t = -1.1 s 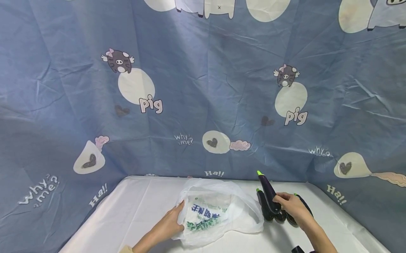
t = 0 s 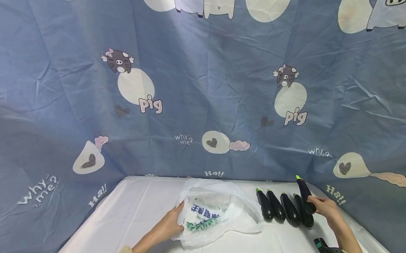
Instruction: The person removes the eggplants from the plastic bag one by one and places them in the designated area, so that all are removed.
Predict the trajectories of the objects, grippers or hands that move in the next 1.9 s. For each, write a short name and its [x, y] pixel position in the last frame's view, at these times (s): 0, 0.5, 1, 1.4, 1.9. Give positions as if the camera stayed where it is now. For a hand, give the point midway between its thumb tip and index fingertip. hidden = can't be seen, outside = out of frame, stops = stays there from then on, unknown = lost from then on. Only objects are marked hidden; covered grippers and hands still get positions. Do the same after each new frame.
dark purple eggplant with green stem: [306, 195] [312, 202] [318, 209] [317, 213] hidden

